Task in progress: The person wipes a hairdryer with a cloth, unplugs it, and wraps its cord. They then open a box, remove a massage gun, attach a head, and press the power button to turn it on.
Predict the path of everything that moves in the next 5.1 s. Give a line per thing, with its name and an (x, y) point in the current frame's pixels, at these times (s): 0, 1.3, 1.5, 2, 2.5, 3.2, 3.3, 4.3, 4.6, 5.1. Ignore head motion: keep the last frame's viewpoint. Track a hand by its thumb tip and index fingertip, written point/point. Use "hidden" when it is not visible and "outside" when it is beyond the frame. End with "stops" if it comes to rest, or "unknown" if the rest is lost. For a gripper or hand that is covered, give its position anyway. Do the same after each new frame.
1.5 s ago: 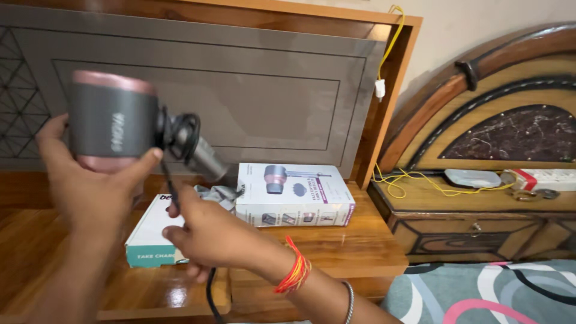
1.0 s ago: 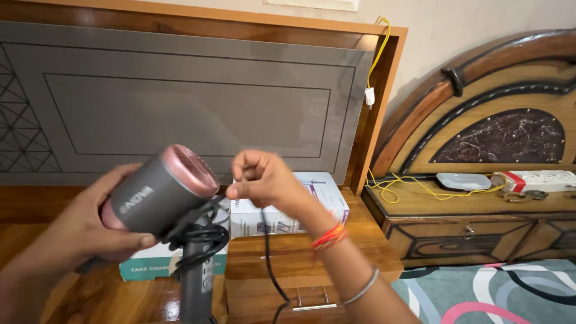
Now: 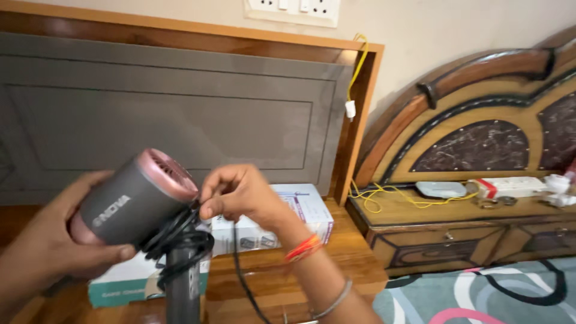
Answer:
grey and pink hairdryer with black cord: (144, 212) (147, 177) (154, 168) (121, 108) (148, 126) (194, 174) (198, 178) (261, 179) (283, 167) (287, 176)
left hand: (134, 249)/(123, 179) (151, 211)/(120, 137) (154, 205)/(144, 150) (191, 177)/(171, 133) (164, 163)/(99, 75) (194, 213)/(169, 136) (199, 215)/(179, 144) (258, 180)/(236, 179) (265, 170)/(256, 167) (259, 190)/(246, 176)
right hand: (200, 209)/(204, 201) (196, 182)/(210, 175) (223, 157)/(238, 147) (148, 213)/(145, 217) (193, 175)/(195, 178) (236, 185)/(254, 158) (236, 185)/(260, 158) (285, 186)/(290, 167) (304, 176)/(313, 168) (295, 188)/(321, 180)

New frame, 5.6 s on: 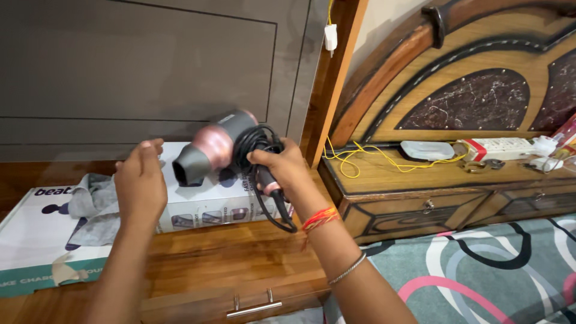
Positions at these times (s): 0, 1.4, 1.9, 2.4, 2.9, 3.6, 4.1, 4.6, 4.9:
grey and pink hairdryer with black cord: (229, 146) (189, 148) (196, 146) (191, 145) (195, 145) (173, 143) stops
light grey cloth: (95, 209) (95, 209) (95, 209) (95, 209) (95, 209) (95, 209) (95, 209) (102, 221) (76, 205)
left hand: (148, 145)/(160, 144) (176, 150)/(167, 133) (174, 161)/(160, 134) (196, 180)/(171, 140) (196, 179)/(173, 140) (131, 169)/(130, 151) (92, 168)/(116, 148) (90, 206)/(88, 181) (115, 233)/(110, 223)
right hand: (253, 156)/(263, 148) (212, 151)/(225, 120) (230, 162)/(244, 119) (239, 175)/(245, 124) (242, 169)/(247, 152) (221, 159)/(232, 132) (218, 163)/(237, 124) (105, 208)/(93, 202) (106, 222)/(103, 220)

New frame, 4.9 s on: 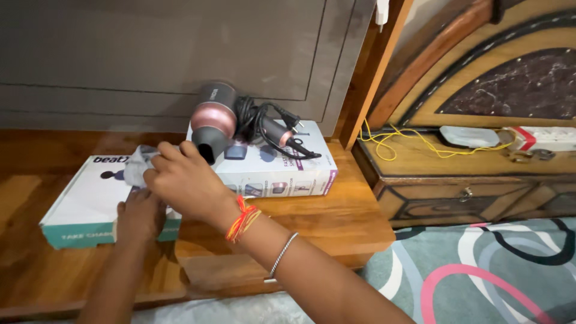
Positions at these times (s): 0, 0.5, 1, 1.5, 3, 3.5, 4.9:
grey and pink hairdryer with black cord: (223, 119) (223, 119) (223, 119) (253, 120) stops
white Nova hairdryer box: (265, 164) (265, 164) (262, 169) (283, 168) (297, 160) stops
light grey cloth: (142, 167) (159, 176) (152, 176) (152, 176) (152, 176) hidden (113, 187)
left hand: (162, 201)/(158, 191) (159, 171)/(148, 161) (184, 146)/(192, 140) (205, 144)/(217, 137) (219, 138)/(205, 125) (157, 148)/(147, 128) (2, 137)/(7, 125)
right hand: (165, 185)/(163, 183) (177, 168)/(175, 159) (305, 125)/(305, 126) (286, 146)/(309, 124) (299, 130)/(328, 112) (159, 159)/(149, 137) (94, 158)/(112, 154)

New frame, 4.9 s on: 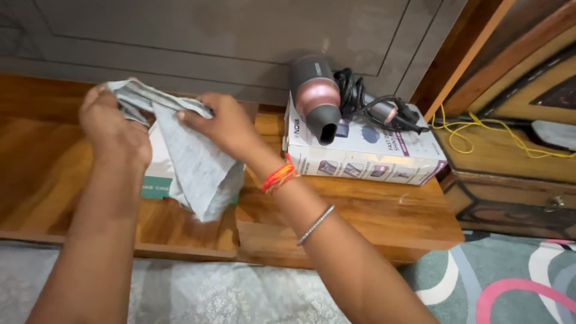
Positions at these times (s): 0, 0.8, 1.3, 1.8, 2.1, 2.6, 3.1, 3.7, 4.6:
light grey cloth: (193, 148) (245, 158) (290, 201) (342, 169) (346, 171) (350, 171) (350, 171) (371, 172) (371, 172)
white and teal beatXP massage gun box: (162, 171) (162, 171) (162, 171) (162, 171) (162, 171) (162, 171) (162, 171) (178, 166) (203, 157)
left hand: (109, 90)/(114, 80) (191, 104)/(184, 85) (352, 132)/(340, 103) (292, 156)/(274, 142) (290, 138)/(279, 137) (302, 145)/(288, 136) (274, 132)/(279, 118) (231, 166)/(238, 126) (216, 187)/(220, 164)
right hand: (185, 119)/(197, 117) (372, 21)/(358, 30) (363, 118)/(363, 115) (472, 145)/(472, 147) (468, 142)/(466, 144) (419, 150)/(435, 151) (414, 150)/(432, 155) (257, 168)/(247, 148) (224, 202)/(226, 173)

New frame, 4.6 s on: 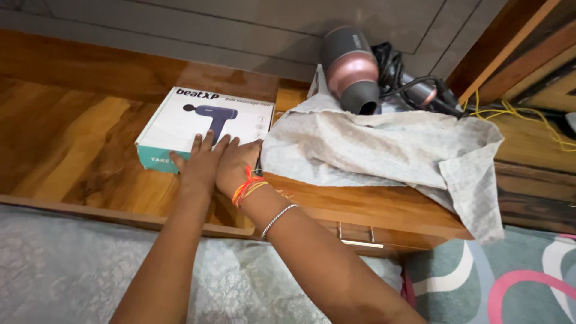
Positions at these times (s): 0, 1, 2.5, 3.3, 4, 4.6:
white and teal beatXP massage gun box: (209, 129) (189, 164) (164, 150) (163, 149) (160, 146) (161, 152)
left hand: (221, 159)/(226, 136) (202, 191)/(179, 155) (165, 150)/(150, 94) (164, 149)/(157, 94) (163, 160)/(161, 106) (168, 138)/(119, 94)
right hand: (230, 175)/(233, 145) (207, 200)/(232, 182) (188, 148)/(171, 126) (178, 157)/(193, 158) (181, 162)/(172, 104) (188, 144)/(182, 111)

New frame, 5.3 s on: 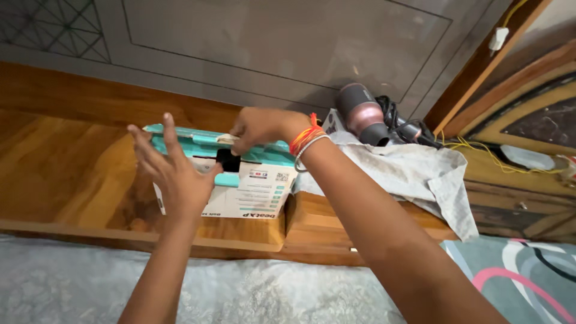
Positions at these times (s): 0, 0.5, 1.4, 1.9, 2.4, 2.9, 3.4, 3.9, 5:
white and teal beatXP massage gun box: (225, 178) (227, 159) (232, 167) (224, 178) (210, 190) (195, 192) (199, 168) (209, 171) (207, 171)
left hand: (222, 166)/(168, 115) (215, 165)/(194, 139) (225, 161)/(233, 137) (213, 206)/(225, 160) (204, 207)/(214, 196) (189, 227)/(205, 205) (161, 167)/(151, 131) (164, 177)/(160, 130) (174, 180)/(184, 150)
right hand: (237, 156)/(241, 149) (251, 97)/(258, 89) (244, 181)/(240, 132) (251, 202)/(225, 145) (233, 171)/(247, 135) (213, 158)/(217, 151) (268, 98)/(273, 78) (253, 161)/(254, 133) (197, 209)/(203, 201)

